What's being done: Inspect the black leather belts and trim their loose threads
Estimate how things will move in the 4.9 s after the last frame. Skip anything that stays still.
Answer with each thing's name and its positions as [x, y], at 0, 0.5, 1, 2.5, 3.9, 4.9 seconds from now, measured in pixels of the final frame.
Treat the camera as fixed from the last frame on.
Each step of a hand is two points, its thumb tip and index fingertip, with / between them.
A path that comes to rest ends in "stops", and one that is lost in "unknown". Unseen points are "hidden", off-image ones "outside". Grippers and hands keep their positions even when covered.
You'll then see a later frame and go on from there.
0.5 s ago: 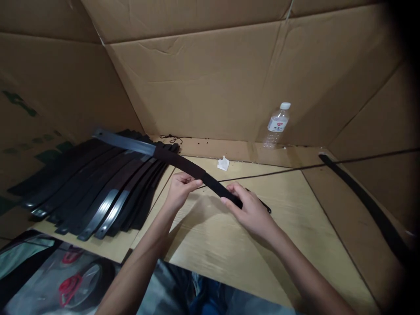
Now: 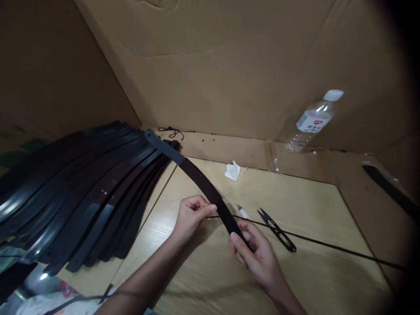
long black cord: [269, 227] [265, 221] [265, 216] [254, 215] [284, 222] [293, 222]
left hand: [217, 205]/[206, 216] [222, 212]/[212, 213] [220, 207]/[210, 214] [208, 196]/[201, 208] [219, 202]/[220, 208] [215, 201]/[214, 210]
right hand: [232, 234]/[231, 229] [237, 227]/[235, 220] [238, 225]/[241, 218] [232, 224]/[235, 215] [246, 225]/[246, 221] [242, 231]/[239, 228]

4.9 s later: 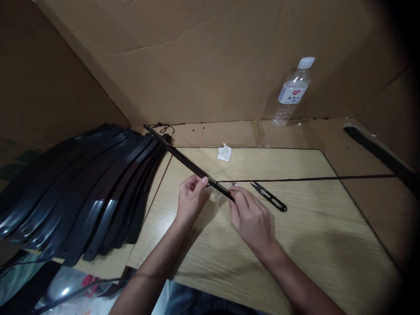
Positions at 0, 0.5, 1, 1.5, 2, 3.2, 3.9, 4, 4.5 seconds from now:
curved black strip with cord wrapping: [189, 164] [184, 166] [178, 170] [189, 161] [186, 164] [194, 164] [190, 165] [192, 166] [197, 166]
long black cord: [276, 180] [275, 178] [272, 180] [276, 170] [277, 177] [284, 179] [289, 172] [291, 167] [289, 173]
left hand: [207, 177]/[208, 186] [204, 179]/[206, 183] [200, 175]/[201, 184] [212, 183]/[208, 187] [216, 185]/[205, 189] stops
right hand: [234, 198]/[232, 197] [229, 199]/[229, 193] [224, 199]/[225, 187] [233, 194]/[234, 184] [236, 197]/[233, 191] [229, 196]/[233, 189] stops

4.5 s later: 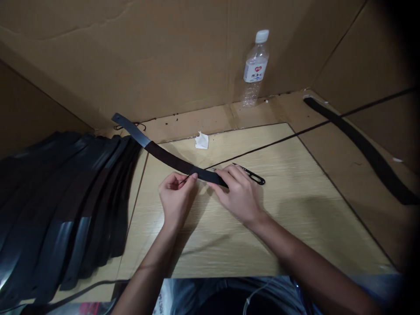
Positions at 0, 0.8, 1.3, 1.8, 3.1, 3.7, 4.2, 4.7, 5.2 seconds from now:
curved black strip with cord wrapping: [171, 160] [152, 173] [158, 188] [164, 204] [164, 156] [161, 157] [158, 160] [157, 159] [153, 163]
long black cord: [259, 149] [264, 149] hidden hidden [265, 170] [261, 162] [260, 162] [255, 149] [257, 144]
right hand: [211, 181]/[215, 174] [215, 181]/[216, 178] [213, 179]/[219, 164] [222, 166]/[224, 171] [209, 194]/[205, 188] [207, 191]/[202, 182] [207, 184]/[206, 178] [208, 182]/[210, 179] [210, 183]/[212, 175]

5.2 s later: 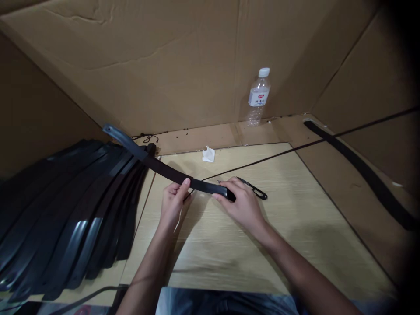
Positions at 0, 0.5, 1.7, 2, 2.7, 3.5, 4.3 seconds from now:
curved black strip with cord wrapping: [167, 171] [158, 172] [162, 171] [164, 172] [165, 174] [159, 168] [153, 165]
long black cord: [259, 161] [255, 162] [268, 189] [262, 174] [257, 167] [256, 175] [268, 189]
left hand: [190, 180]/[190, 191] [184, 179]/[191, 176] [193, 185]/[187, 196] [195, 183]/[190, 195] [189, 180]/[182, 199] [188, 186]/[190, 186] [189, 186]/[188, 185]
right hand: [215, 193]/[218, 187] [242, 175]/[237, 174] [220, 199]/[213, 202] [215, 200]/[216, 194] [215, 200]/[216, 192] [215, 201]/[216, 191] [218, 200]/[209, 207]

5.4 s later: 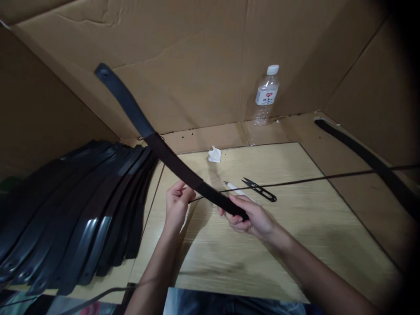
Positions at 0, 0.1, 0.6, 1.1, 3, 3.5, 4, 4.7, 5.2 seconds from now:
curved black strip with cord wrapping: [172, 161] [183, 157] [189, 159] [184, 165] [173, 174] [180, 172] [180, 173] [174, 172] [168, 171]
long black cord: [276, 185] [272, 173] [271, 171] [273, 175] [269, 195] [283, 177] [273, 173] [278, 193] [263, 223]
black thread snips: [260, 190] [260, 190] [260, 190] [260, 190] [260, 190] [257, 188] [256, 187] [255, 183] [258, 182]
left hand: [197, 186]/[198, 184] [197, 185]/[198, 184] [197, 185]/[202, 185] [197, 179]/[202, 179] [195, 189]/[199, 190] [196, 183]/[199, 182] [191, 180]/[193, 181] [184, 178]/[187, 183] [180, 178]/[186, 182]
right hand: [228, 195]/[221, 214] [231, 191]/[223, 208] [229, 184]/[224, 200] [230, 186]/[228, 201] [240, 196]/[230, 204] [245, 178]/[235, 185] [256, 191]/[259, 187] [250, 180]/[238, 182] [243, 189]/[239, 174]

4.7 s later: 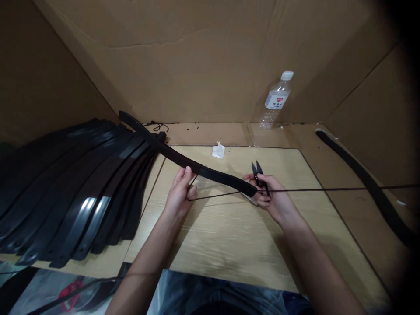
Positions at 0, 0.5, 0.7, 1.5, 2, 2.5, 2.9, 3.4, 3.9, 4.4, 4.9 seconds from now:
curved black strip with cord wrapping: [180, 160] [176, 158] [185, 156] [194, 162] [198, 167] [193, 171] stops
long black cord: [282, 190] [265, 215] [268, 213] [268, 209] [268, 205] [268, 216] [274, 222] [275, 231] [272, 227] [271, 230] [271, 231]
black thread snips: [261, 179] [265, 177] [241, 189] [248, 179] [244, 183] [238, 193] [238, 193] [221, 201] [209, 200] stops
left hand: [193, 166]/[192, 172] [189, 166]/[192, 171] [196, 168]/[199, 172] [207, 176]/[207, 185] [205, 188]/[204, 191] [197, 197]/[194, 202] [194, 206]/[192, 208] [196, 208]/[195, 212] stops
right hand: [255, 176]/[241, 178] [249, 183]/[244, 170] [232, 198]/[232, 195] [238, 185]/[245, 192] [237, 188]/[238, 185] [231, 193]/[238, 193] [231, 193]/[239, 194] [215, 199]/[218, 205] [209, 199]/[222, 211] stops

